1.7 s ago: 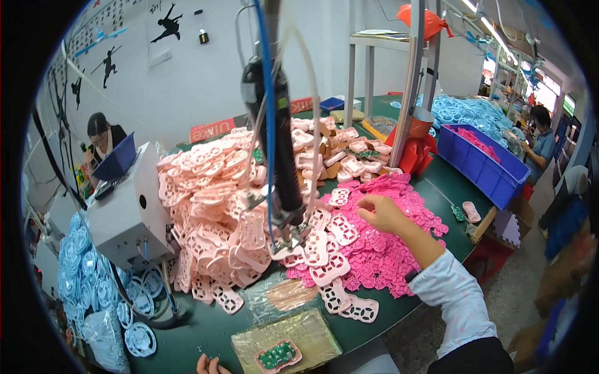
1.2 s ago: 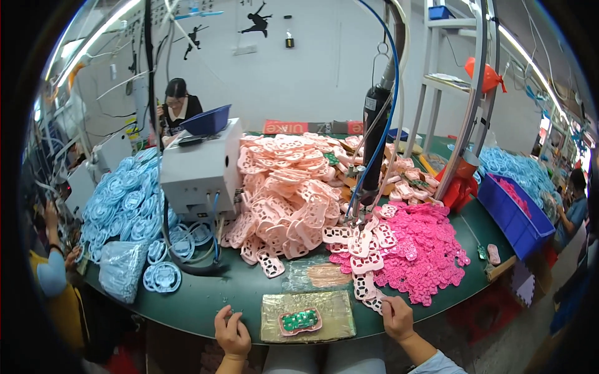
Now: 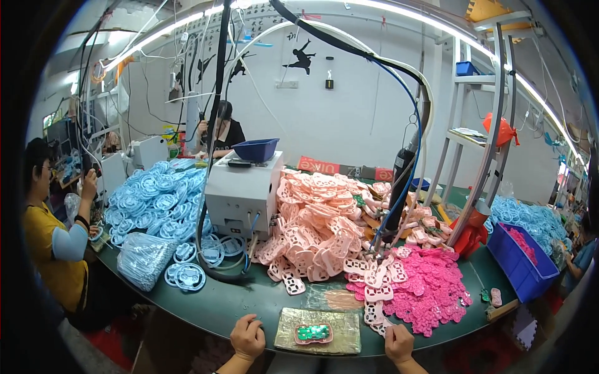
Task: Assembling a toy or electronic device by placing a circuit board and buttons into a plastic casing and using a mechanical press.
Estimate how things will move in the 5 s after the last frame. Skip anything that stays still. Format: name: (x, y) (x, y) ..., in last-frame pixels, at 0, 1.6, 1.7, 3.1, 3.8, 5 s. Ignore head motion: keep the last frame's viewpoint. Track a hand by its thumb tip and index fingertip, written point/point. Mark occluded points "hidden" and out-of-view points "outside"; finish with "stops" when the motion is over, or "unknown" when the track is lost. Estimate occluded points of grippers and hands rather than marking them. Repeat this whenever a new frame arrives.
left hand: (256, 328)/(259, 324) (258, 329)/(260, 324) (257, 330)/(259, 324) (253, 330)/(258, 327) (247, 331)/(251, 327) (239, 330)/(244, 324)
right hand: (389, 328)/(390, 334) (391, 330)/(392, 335) (390, 330)/(391, 336) (392, 329)/(393, 336) (390, 331)/(392, 336) (401, 313)/(401, 301)

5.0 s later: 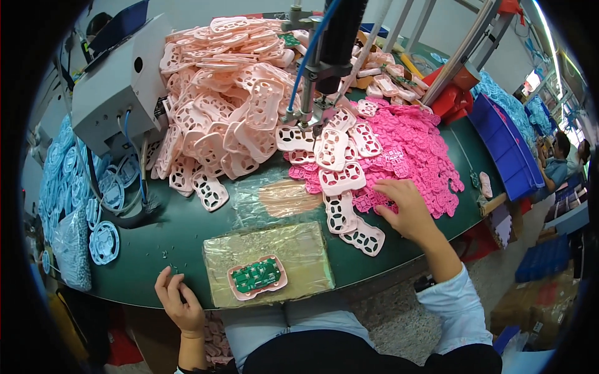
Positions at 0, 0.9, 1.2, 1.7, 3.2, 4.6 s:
pale pink perforated front cover: (364, 237) (361, 239) (353, 237) (262, 298) (277, 343) (281, 266)
magenta button pad: hidden (363, 255) (369, 255) (298, 298) (301, 347) (292, 263)
left hand: (177, 286)/(177, 277) (178, 286)/(182, 279) (212, 289)/(218, 286) (264, 290)/(271, 277) (294, 353)/(307, 315) (253, 310)/(236, 271)
right hand: (378, 206)/(377, 189) (367, 261)/(373, 253) (376, 255)/(378, 248) (315, 286)/(316, 278) (315, 353)/(280, 298) (315, 274)/(291, 248)

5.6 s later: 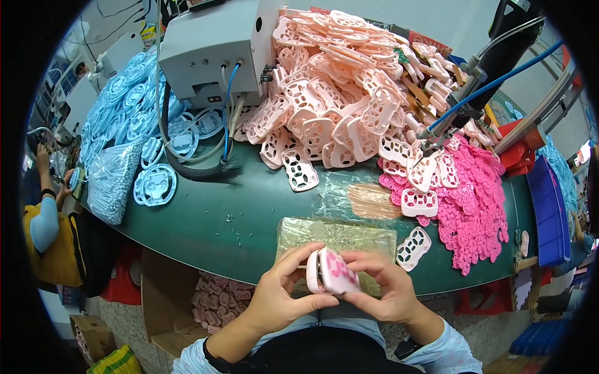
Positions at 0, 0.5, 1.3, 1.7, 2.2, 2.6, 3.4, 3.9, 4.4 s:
pink casing half with green circuit board: (314, 272) (319, 271) (325, 265) (332, 274) (331, 285) (338, 278) (359, 267) (345, 282) (341, 266)
pale pink perforated front cover: (337, 272) (333, 271) (326, 278) (333, 284) (334, 291) (339, 282) (362, 271) (348, 296) (342, 273)
magenta button pad: (341, 269) (336, 268) (327, 281) (333, 290) hidden hidden hidden (348, 294) hidden
left hand: (334, 303)/(322, 243) (337, 302)/(327, 239) (309, 285)/(311, 248) (322, 299)/(321, 257) (331, 295)/(330, 238) (340, 292)/(340, 238) (353, 299)/(346, 264) (317, 269)/(345, 275) (332, 290)/(328, 262)
right hand: (344, 299)/(348, 267) (335, 295)/(340, 263) (354, 277)/(345, 253) (364, 278)/(356, 261) (334, 300)/(329, 272) (341, 290)/(333, 270) (392, 254)/(364, 243) (365, 298)/(356, 274) (352, 289)/(352, 262)

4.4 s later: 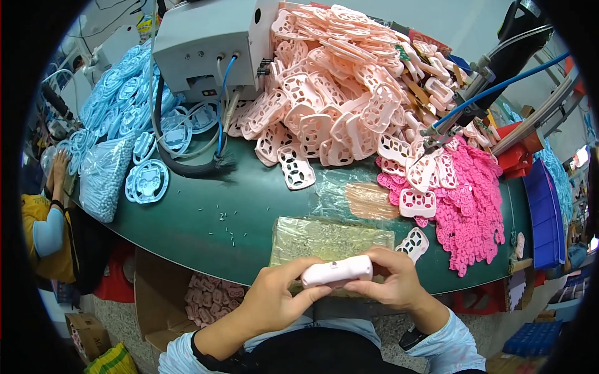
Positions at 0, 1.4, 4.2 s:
pink casing half with green circuit board: (337, 269) (338, 266) (341, 257)
pale pink perforated front cover: (338, 276) (338, 270) (341, 261)
black hanging electric screwdriver: (504, 61) (453, 234) (379, 316)
left hand: (328, 293)/(323, 265) (331, 287)/(334, 253) (371, 287)/(368, 252)
right hand: (348, 292)/(348, 265) (565, 209)/(544, 47) unknown

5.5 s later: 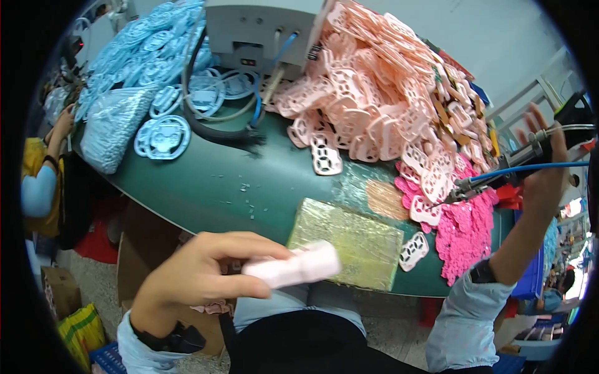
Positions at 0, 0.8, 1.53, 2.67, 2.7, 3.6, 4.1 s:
pink casing half with green circuit board: (295, 263) (347, 272) (234, 281) hidden hidden hidden hidden
pale pink perforated front cover: (296, 270) (347, 277) (233, 286) hidden hidden hidden hidden
black hanging electric screwdriver: (552, 145) (490, 120) stops
pink casing back with wires: hidden hidden hidden (482, 152) (489, 149) (348, 279) (339, 254)
left hand: (271, 300)/(284, 257) (342, 300)/(344, 268) (233, 278)/(236, 255) (309, 259)/(311, 254) (311, 261)/(313, 255) (359, 293)/(365, 266) (342, 261)/(341, 234)
right hand: (539, 133)/(548, 110) (352, 279)/(351, 256) (322, 306)/(316, 281) (482, 157)/(485, 156) (488, 157)/(491, 157) (397, 282)/(407, 228) (415, 251)/(412, 232)

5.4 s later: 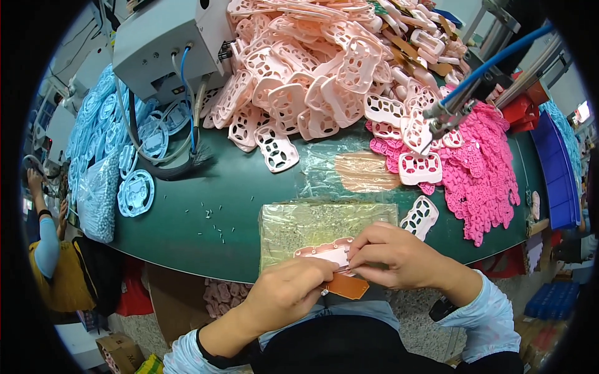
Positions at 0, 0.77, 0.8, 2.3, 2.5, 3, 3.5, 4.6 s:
wired green and brown circuit board: (347, 286) (341, 307) (341, 308) (335, 306) (338, 303) (337, 304) stops
left hand: (317, 285)/(327, 276) (321, 302)/(324, 294) (320, 303)/(324, 295) (317, 295)/(323, 288) (318, 294)/(323, 289) (319, 299)/(321, 290) (314, 297)/(321, 288) (314, 293)/(323, 284)
right hand: (358, 272)/(353, 268) (368, 281)/(360, 270) (368, 283)/(359, 273) (352, 313)/(349, 294) (360, 307)/(367, 300) (366, 297)/(367, 287) (356, 312)/(358, 304) (353, 307)/(358, 295)

